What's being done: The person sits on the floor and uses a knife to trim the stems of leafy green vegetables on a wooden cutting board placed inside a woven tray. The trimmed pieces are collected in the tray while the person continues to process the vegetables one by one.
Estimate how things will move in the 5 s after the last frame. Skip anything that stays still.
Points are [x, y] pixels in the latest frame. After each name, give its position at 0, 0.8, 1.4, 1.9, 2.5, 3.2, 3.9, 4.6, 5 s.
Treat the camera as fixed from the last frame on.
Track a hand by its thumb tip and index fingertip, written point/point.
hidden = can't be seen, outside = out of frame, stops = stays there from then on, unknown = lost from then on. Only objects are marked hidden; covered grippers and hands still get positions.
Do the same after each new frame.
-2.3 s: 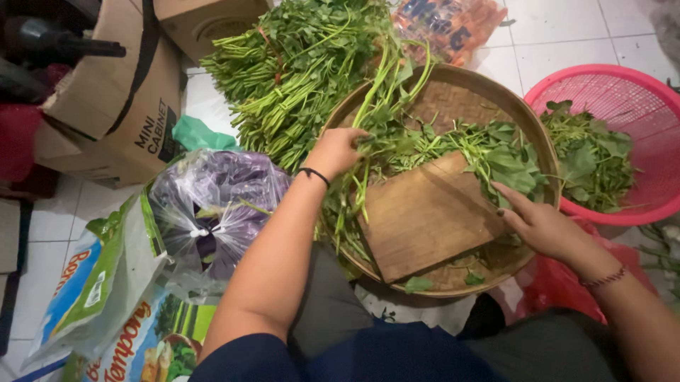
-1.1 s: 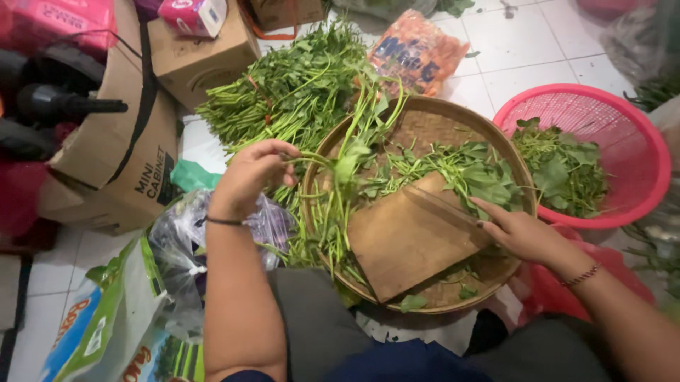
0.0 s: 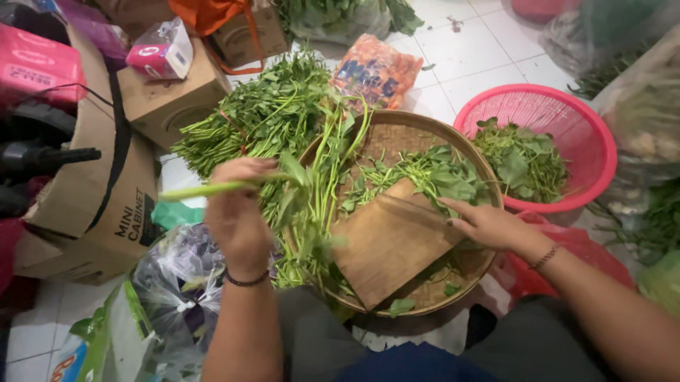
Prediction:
kitchen knife with dark blade: [425, 212] [450, 178] [436, 180] [421, 189] [434, 175] [432, 169] [410, 185] [422, 179] [407, 195]
water spinach stalk with broad leaves: [271, 178] [406, 220] [398, 221] [406, 213] [400, 260] [422, 242] [414, 218] [410, 249] [429, 264]
left hand: [274, 178]/[279, 163] [372, 185]/[375, 182] [370, 183]/[365, 190] [385, 190]/[380, 193] [390, 206]/[389, 200] [398, 208]/[397, 201] [415, 214]/[408, 203] [374, 190]/[376, 176] [390, 202]/[389, 183]
right hand: [453, 224]/[438, 196] [453, 208]/[438, 199] [448, 213]/[444, 205] [428, 227]/[418, 204] [440, 213]/[433, 207] [454, 192]/[452, 218] [432, 202]/[423, 219] [436, 199]/[435, 205] [406, 231]/[406, 229]

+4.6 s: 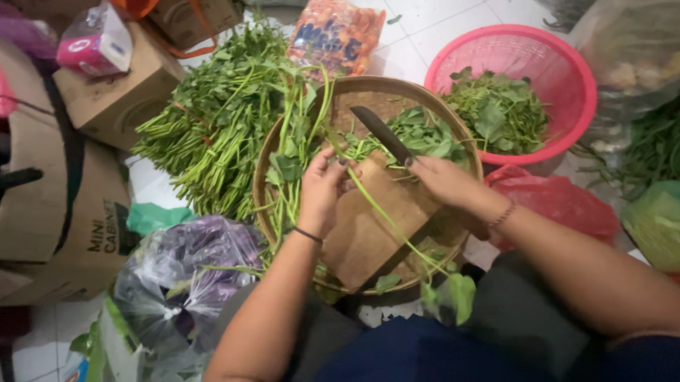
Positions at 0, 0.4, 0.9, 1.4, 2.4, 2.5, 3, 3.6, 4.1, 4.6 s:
kitchen knife with dark blade: [393, 145] [378, 164] [378, 168] [379, 165] [354, 192] [355, 192] [342, 170] [294, 218] [365, 145] [347, 170]
water spinach stalk with broad leaves: [388, 221] [408, 233] [402, 233] [400, 234] [390, 234] [390, 234] [364, 246] [254, 253] [384, 225] [386, 218]
left hand: [343, 164]/[344, 149] [361, 175]/[359, 155] [374, 185]/[373, 162] [370, 184]/[375, 166] [373, 190]/[377, 170] [377, 196]/[379, 173] [344, 210]/[350, 180] [233, 195]/[240, 174] [356, 167]/[361, 157] [357, 173]/[358, 148]
right hand: [410, 165]/[410, 171] [381, 203]/[382, 201] [389, 199]/[391, 200] [394, 192]/[387, 200] [382, 203]/[373, 173] [382, 203]/[374, 175] [367, 179]/[364, 165] [290, 199]/[295, 237] [365, 191]/[369, 193] [379, 188]/[371, 154]

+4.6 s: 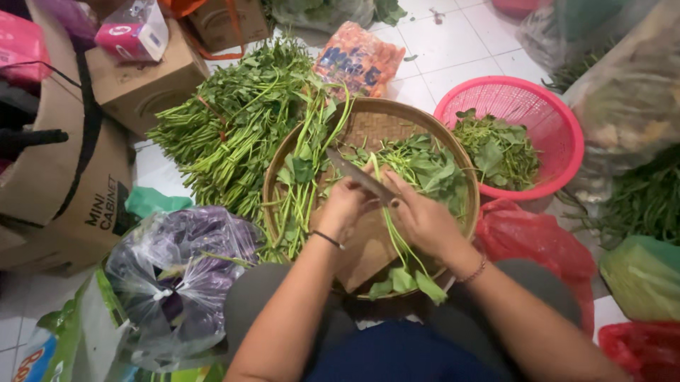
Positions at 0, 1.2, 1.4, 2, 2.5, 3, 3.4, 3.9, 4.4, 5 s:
kitchen knife with dark blade: [368, 183] [365, 191] [364, 189] [374, 171] [366, 188] [374, 175] [368, 185] [372, 177] [372, 182] [383, 182]
water spinach stalk with broad leaves: [395, 233] [396, 237] [393, 238] [395, 249] [390, 232] [393, 245] [391, 222] [396, 236] [392, 240] [382, 237]
left hand: [371, 188]/[374, 165] [369, 195]/[370, 178] [373, 200]/[375, 177] [392, 218]/[396, 195] [371, 199]/[374, 180] [385, 209]/[384, 183] [377, 204]/[376, 175] [388, 208]/[391, 194] [387, 212]/[389, 192] [388, 219]/[394, 205]

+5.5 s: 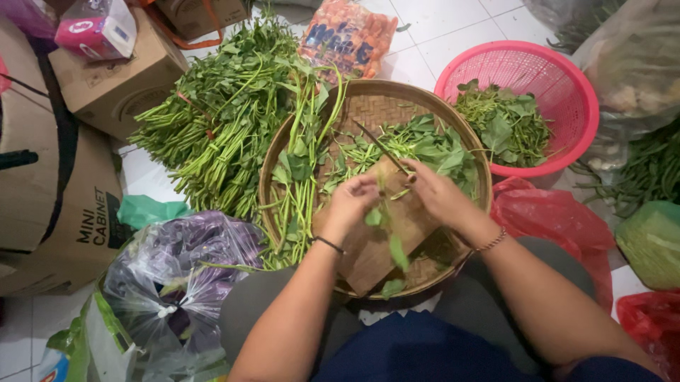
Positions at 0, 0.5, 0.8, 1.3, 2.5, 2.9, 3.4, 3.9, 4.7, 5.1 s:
kitchen knife with dark blade: [390, 156] [390, 170] [384, 182] [370, 179] [365, 175] [403, 179] [378, 212] [416, 176] [389, 160] [395, 150]
water spinach stalk with broad leaves: [388, 218] [398, 217] [394, 217] [401, 225] [383, 219] [376, 189] [361, 196] hidden hidden hidden
long water spinach stalk with sparse leaves: hidden hidden hidden hidden hidden hidden [300, 181] [267, 156] [350, 182] [365, 167]
left hand: [378, 195]/[378, 180] [371, 182]/[365, 167] [376, 187]/[377, 169] [381, 191]/[383, 167] [378, 190]/[383, 171] [354, 173]/[361, 162] [310, 204]/[299, 200] [248, 169]/[258, 165] [350, 220]/[355, 226] [360, 212]/[366, 211]
right hand: [414, 180]/[405, 160] [398, 203]/[393, 194] [402, 185]/[397, 167] [394, 195]/[388, 160] [393, 196]/[385, 164] [412, 175]/[402, 154] [403, 218]/[392, 208] [429, 176]/[422, 165] [409, 180]/[394, 164] [417, 169]/[410, 172]

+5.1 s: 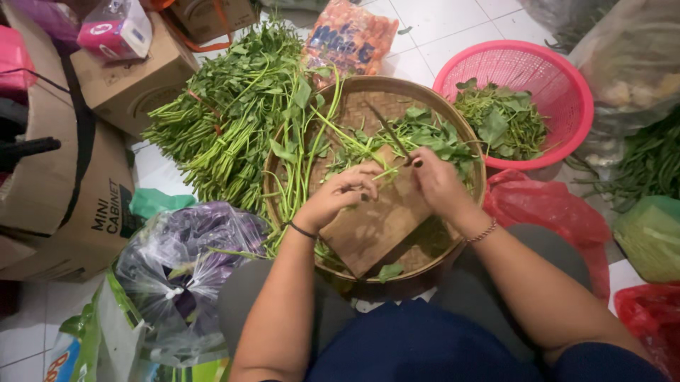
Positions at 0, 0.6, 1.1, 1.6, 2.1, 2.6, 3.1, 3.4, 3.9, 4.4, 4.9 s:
kitchen knife with dark blade: [396, 142] [421, 145] [387, 144] [381, 147] [349, 230] [384, 155] [366, 174] [372, 166] [396, 143] [425, 139] [378, 191]
long water spinach stalk with sparse leaves: [367, 157] [376, 160] [377, 162] [397, 193] [360, 178] [364, 181] [374, 198] [387, 203] [399, 195] [415, 177] [355, 156]
left hand: [361, 200]/[368, 200] [349, 165]/[348, 155] [380, 179]/[385, 168] [362, 178]/[372, 172] [366, 172]/[370, 160] [375, 178]/[375, 166] [377, 183]/[379, 163] [385, 198]/[376, 159] [399, 205]/[388, 170] [380, 178]/[389, 158] [358, 167]/[362, 143]
right hand: [417, 160]/[410, 164] [427, 151]/[424, 156] [407, 164]/[389, 168] [394, 175]/[381, 194] [362, 247]/[356, 230] [405, 174]/[388, 171] [394, 189]/[388, 165] [397, 181]/[398, 158] [417, 166]/[408, 150] [409, 176]/[405, 171] [386, 218]/[379, 201]

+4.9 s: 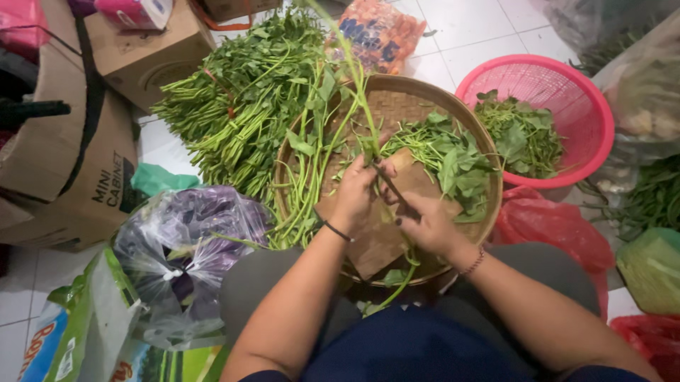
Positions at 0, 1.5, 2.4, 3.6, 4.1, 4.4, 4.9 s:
kitchen knife with dark blade: [394, 192] [407, 176] [488, 105] [411, 150] [421, 149] [428, 146] [449, 143]
long water spinach stalk with sparse leaves: [375, 154] [391, 182] [357, 170] [417, 185] [426, 181] [445, 190] [241, 140]
left hand: [377, 165]/[383, 142] [394, 188]/[395, 185] [357, 164]/[360, 164] [405, 196]/[414, 184] [413, 195]/[421, 183] [417, 205]/[430, 191] [248, 148]/[243, 141]
right hand: [399, 220]/[393, 202] [424, 184]/[422, 179] [498, 135]/[484, 146] [433, 168]/[422, 174] [440, 167]/[429, 174] [446, 162]/[436, 170] [469, 160]/[441, 158]

